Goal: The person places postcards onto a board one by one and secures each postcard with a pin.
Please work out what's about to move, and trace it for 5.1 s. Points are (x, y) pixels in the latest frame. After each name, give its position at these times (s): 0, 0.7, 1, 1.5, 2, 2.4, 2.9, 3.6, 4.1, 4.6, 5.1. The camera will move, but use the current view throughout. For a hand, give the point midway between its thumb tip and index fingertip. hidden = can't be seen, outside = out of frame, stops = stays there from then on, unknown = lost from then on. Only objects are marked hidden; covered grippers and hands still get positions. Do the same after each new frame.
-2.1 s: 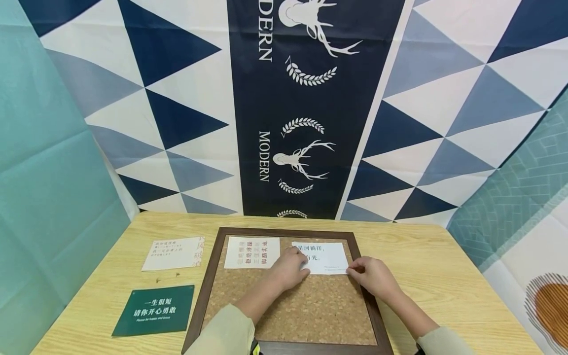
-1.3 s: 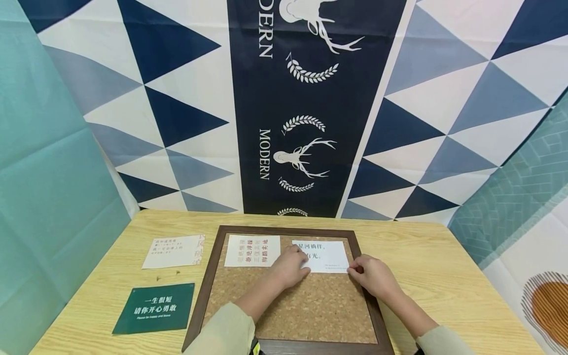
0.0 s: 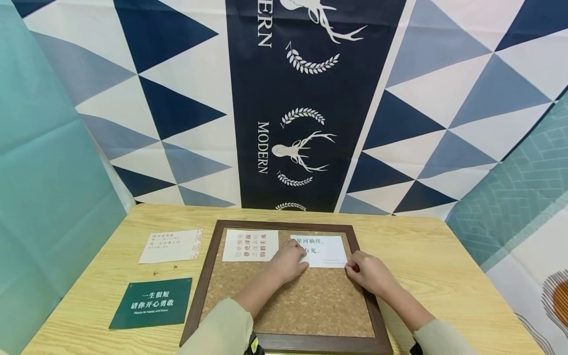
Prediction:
left hand: (316, 260) (316, 260) (316, 260) (316, 260) (316, 259) (316, 260) (316, 260) (317, 259) (303, 249) (277, 237) (240, 232)
right hand: (360, 270) (358, 269) (358, 270) (357, 265) (356, 267) (356, 268) (358, 263) (365, 249) (364, 251) (363, 254) (364, 258)

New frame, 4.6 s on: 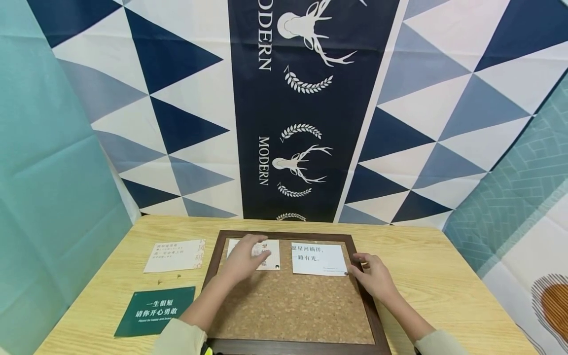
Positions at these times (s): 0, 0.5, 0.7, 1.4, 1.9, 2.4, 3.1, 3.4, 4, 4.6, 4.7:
left hand: (277, 245) (242, 240) (227, 239) (184, 240) (162, 249) (159, 257) (158, 263) (158, 263) (158, 265) (154, 265) (152, 265)

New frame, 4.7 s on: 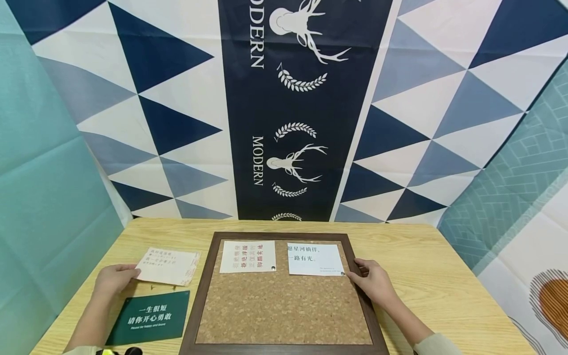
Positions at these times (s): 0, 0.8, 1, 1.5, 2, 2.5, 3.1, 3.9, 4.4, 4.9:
cream postcard with red text: (167, 266) (166, 263) (168, 256) (176, 254) (190, 255) (211, 263) (228, 271) (236, 278) (239, 284) (241, 286)
left hand: (145, 270) (141, 265) (144, 261) (155, 256) (170, 257) (190, 261) (208, 268) (217, 277) (220, 281) (222, 285)

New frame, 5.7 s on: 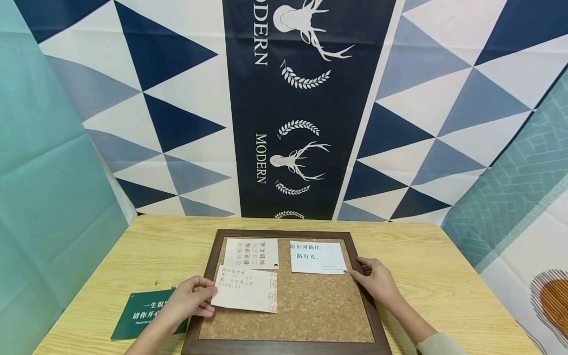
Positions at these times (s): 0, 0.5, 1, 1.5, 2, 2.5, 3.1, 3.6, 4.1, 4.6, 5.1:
left hand: (225, 290) (226, 298) (226, 300) (221, 292) (193, 282) (160, 279) (164, 282) stops

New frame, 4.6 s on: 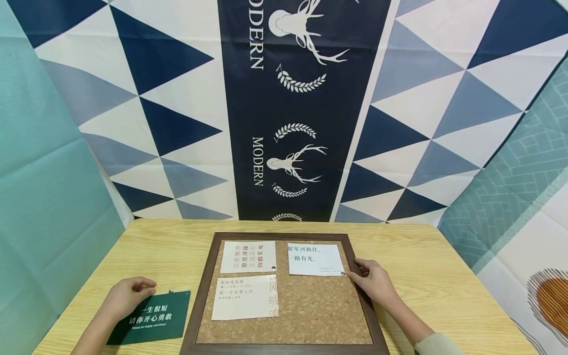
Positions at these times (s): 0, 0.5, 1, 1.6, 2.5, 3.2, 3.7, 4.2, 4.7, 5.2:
small metal pin: hidden hidden hidden hidden (152, 291) (163, 284) (180, 276) (197, 275) (214, 277) (225, 280)
dark green postcard: (150, 318) (150, 318) (150, 318) (150, 318) (146, 323) (148, 326) (151, 326) (151, 326) (139, 321) (139, 321)
left hand: (165, 287) (161, 289) (163, 288) (163, 290) (159, 291) (170, 283) (189, 277) (205, 276) (223, 278) (235, 280)

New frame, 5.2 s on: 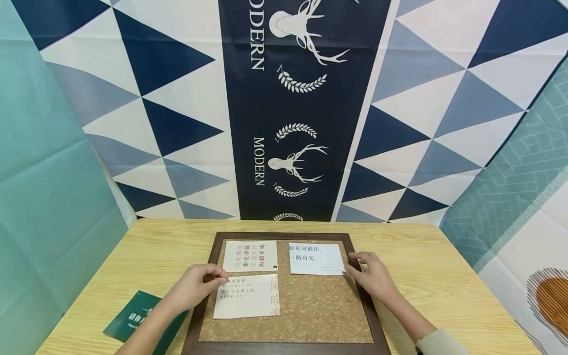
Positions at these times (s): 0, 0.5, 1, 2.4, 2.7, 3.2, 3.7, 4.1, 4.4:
small metal pin: (227, 279) (241, 278) (240, 279) (237, 277) (227, 276) (219, 276) stops
left hand: (237, 279) (249, 280) (248, 280) (246, 277) (235, 276) (226, 275) (226, 277) stops
right hand: (357, 261) (332, 263) (311, 270) (282, 284) (275, 284) (268, 284) (265, 291) (265, 295) (266, 296)

